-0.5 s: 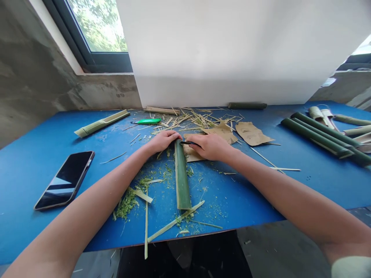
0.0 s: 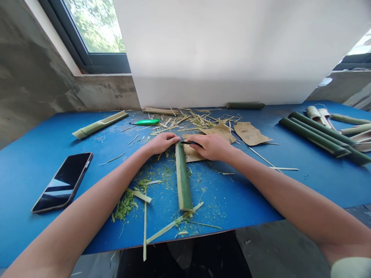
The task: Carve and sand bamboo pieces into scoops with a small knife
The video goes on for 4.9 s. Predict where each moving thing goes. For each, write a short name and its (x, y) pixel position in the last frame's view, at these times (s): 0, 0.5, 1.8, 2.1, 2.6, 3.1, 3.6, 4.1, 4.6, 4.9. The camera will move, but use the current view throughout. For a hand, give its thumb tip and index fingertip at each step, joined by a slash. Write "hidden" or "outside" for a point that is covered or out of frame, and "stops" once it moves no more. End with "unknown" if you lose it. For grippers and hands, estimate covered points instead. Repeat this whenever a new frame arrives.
small black knife: (191, 143) (190, 143) (192, 150) (195, 148) (191, 146) (189, 142) (197, 134) (193, 143) (185, 145) (185, 144)
brown sandpaper sheet: (197, 153) (197, 153) (197, 153) (197, 153) (197, 153) (197, 153) (201, 150) (212, 174) stops
right hand: (192, 145)/(186, 142) (190, 145)/(185, 143) (191, 152)/(189, 152) (192, 151)/(192, 152) (189, 146)/(187, 147) (188, 145)/(186, 146) (191, 138)/(192, 135) (190, 143)/(192, 143) (186, 147)/(187, 147) (186, 146)/(188, 147)

